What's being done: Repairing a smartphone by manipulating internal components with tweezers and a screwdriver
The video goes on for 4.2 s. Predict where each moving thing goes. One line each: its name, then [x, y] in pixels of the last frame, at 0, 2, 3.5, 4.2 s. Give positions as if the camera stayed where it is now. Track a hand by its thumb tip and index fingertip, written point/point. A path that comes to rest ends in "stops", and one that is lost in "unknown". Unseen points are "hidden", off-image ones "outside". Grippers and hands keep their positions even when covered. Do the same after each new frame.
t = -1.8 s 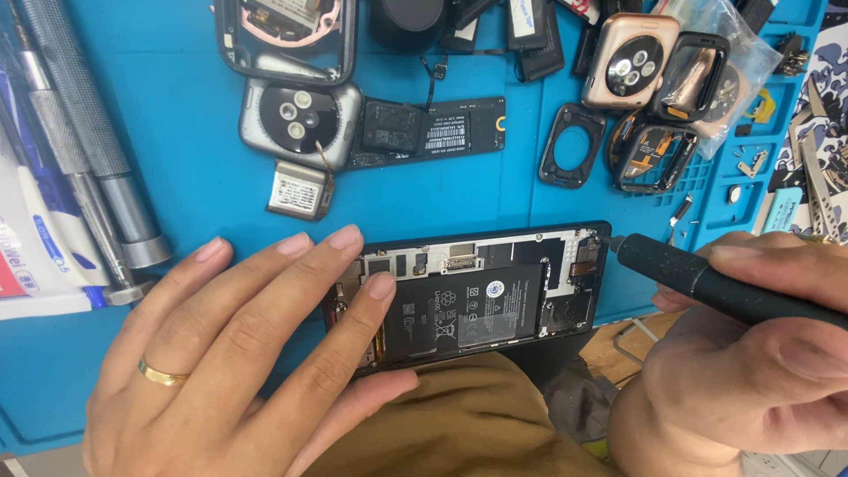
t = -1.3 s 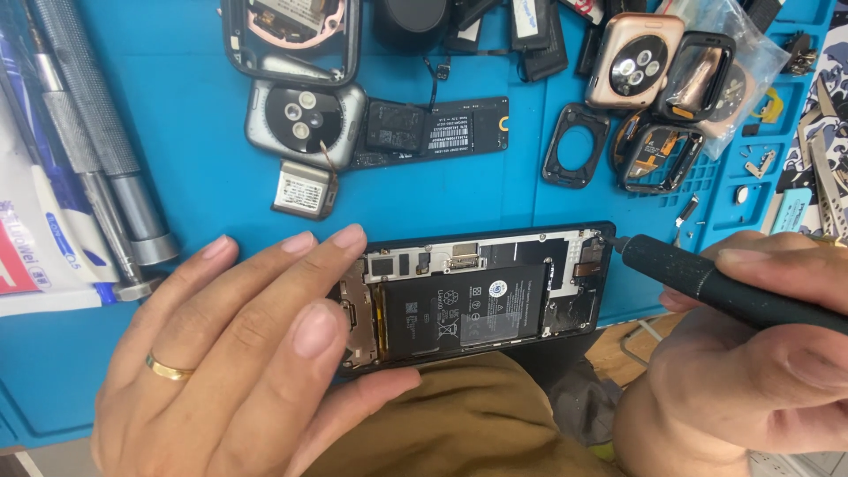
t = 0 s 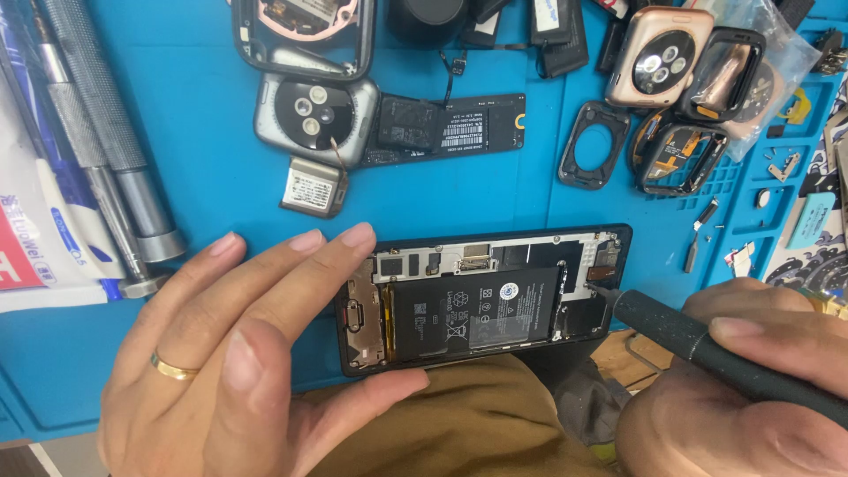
black electric screwdriver: [726, 355] outside hidden hidden
metal tweezers: outside outside hidden [737, 324]
opened smartphone: [482, 298] [374, 241] [518, 299] [513, 299]
left hand: [447, 381]/[266, 308] [215, 191]/[273, 204] [447, 368]/[351, 294] [453, 371]/[360, 299]
right hand: [822, 429]/[736, 330] outside unknown

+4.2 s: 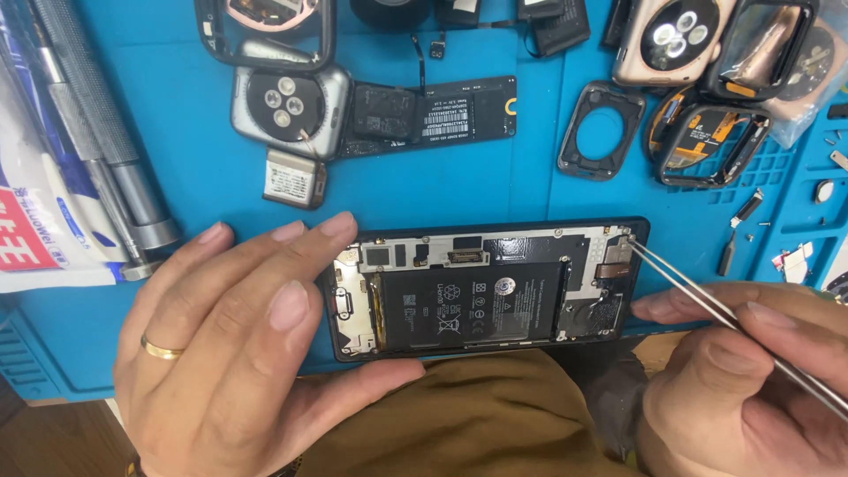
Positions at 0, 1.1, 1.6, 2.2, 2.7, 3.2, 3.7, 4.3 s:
metal tweezers: [745, 330] [746, 315] [704, 359] [685, 345] [740, 349] [745, 340] [753, 306] [697, 349]
left hand: [430, 361]/[296, 283] [425, 364]/[291, 279] [421, 364]/[332, 271] [426, 369]/[361, 319] [423, 373]/[355, 307] [424, 374]/[359, 300] [425, 373]/[362, 301] [429, 364]/[382, 300]
right hand: [715, 314]/[748, 307] [738, 304]/[756, 299] [656, 319]/[701, 329] [650, 365]/[680, 317] [694, 311]/[731, 306] [694, 316]/[728, 301] [733, 296]/[744, 281] [651, 363]/[695, 315]

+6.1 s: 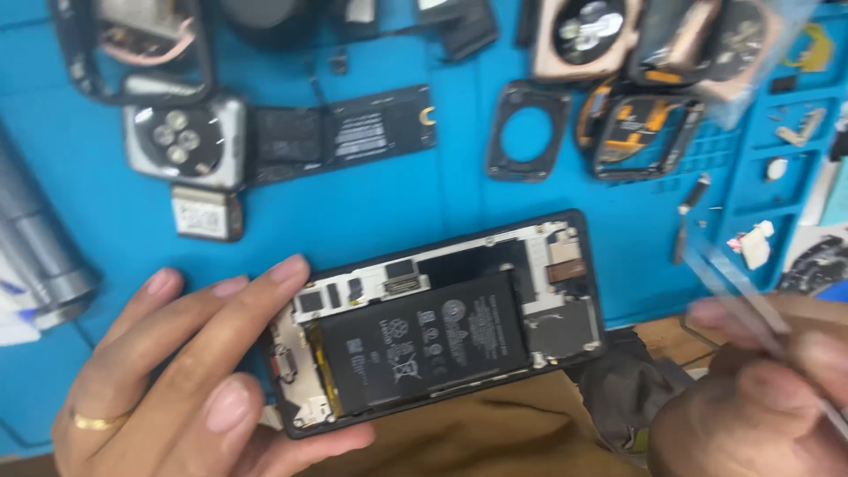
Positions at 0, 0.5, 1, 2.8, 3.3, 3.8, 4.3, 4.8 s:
metal tweezers: [774, 337] [745, 308] [649, 263] hidden hidden [660, 346] [564, 292] [555, 303]
opened smartphone: [435, 325] [416, 306] [349, 330] [321, 333] [333, 354] [380, 352] [310, 363] [281, 352]
left hand: [367, 412]/[282, 307] [347, 393]/[277, 325] [305, 354]/[285, 324] [289, 368]/[265, 311] [323, 362]/[294, 311] [327, 361]/[320, 360] [311, 386]/[255, 358] [325, 378]/[213, 369]
right hand: [796, 341]/[784, 326] [783, 387]/[741, 312] [688, 292]/[673, 252] unknown

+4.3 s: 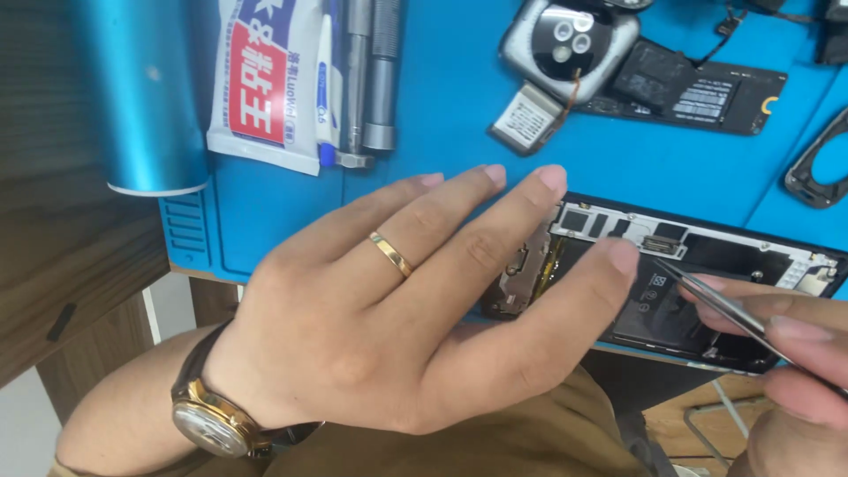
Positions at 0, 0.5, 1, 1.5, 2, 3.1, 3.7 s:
metal tweezers: [755, 327] [757, 334] [755, 331] [755, 338] [714, 314] [710, 304] outside
opened smartphone: [659, 288] [607, 270] [600, 268] [588, 270] [563, 271] [553, 268] [667, 302]
left hand: [608, 312]/[616, 264] [593, 312]/[575, 259] [580, 308]/[561, 247] [538, 244]/[564, 208] [531, 236]/[535, 186] [538, 240]/[525, 181] [560, 335]/[601, 261]
right hand: [794, 378]/[778, 325] [808, 366]/[782, 332] [817, 361]/[785, 324] [793, 343]/[729, 301] [759, 337]/[739, 305] [758, 332]/[730, 300] outside

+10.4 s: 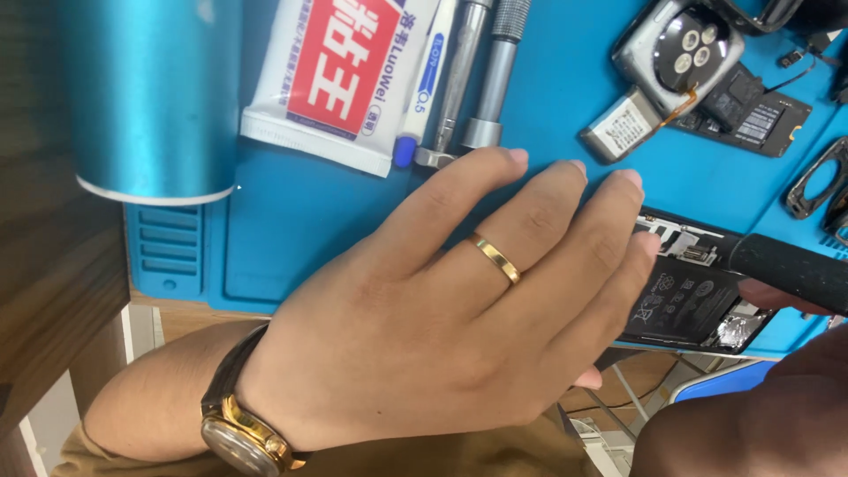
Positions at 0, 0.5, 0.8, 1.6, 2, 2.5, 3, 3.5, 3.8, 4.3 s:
opened smartphone: [669, 289] [666, 280] [714, 286] [722, 337] [720, 338] [727, 336] [725, 331] [708, 323] [699, 320] [698, 324]
left hand: [638, 307]/[639, 243] [635, 301]/[644, 237] [645, 365]/[644, 245] [638, 411]/[647, 271] [632, 405]/[642, 266] [642, 397]/[638, 267] [645, 394]/[642, 270] [626, 387]/[626, 262] [613, 391]/[618, 259] [615, 394]/[613, 262]

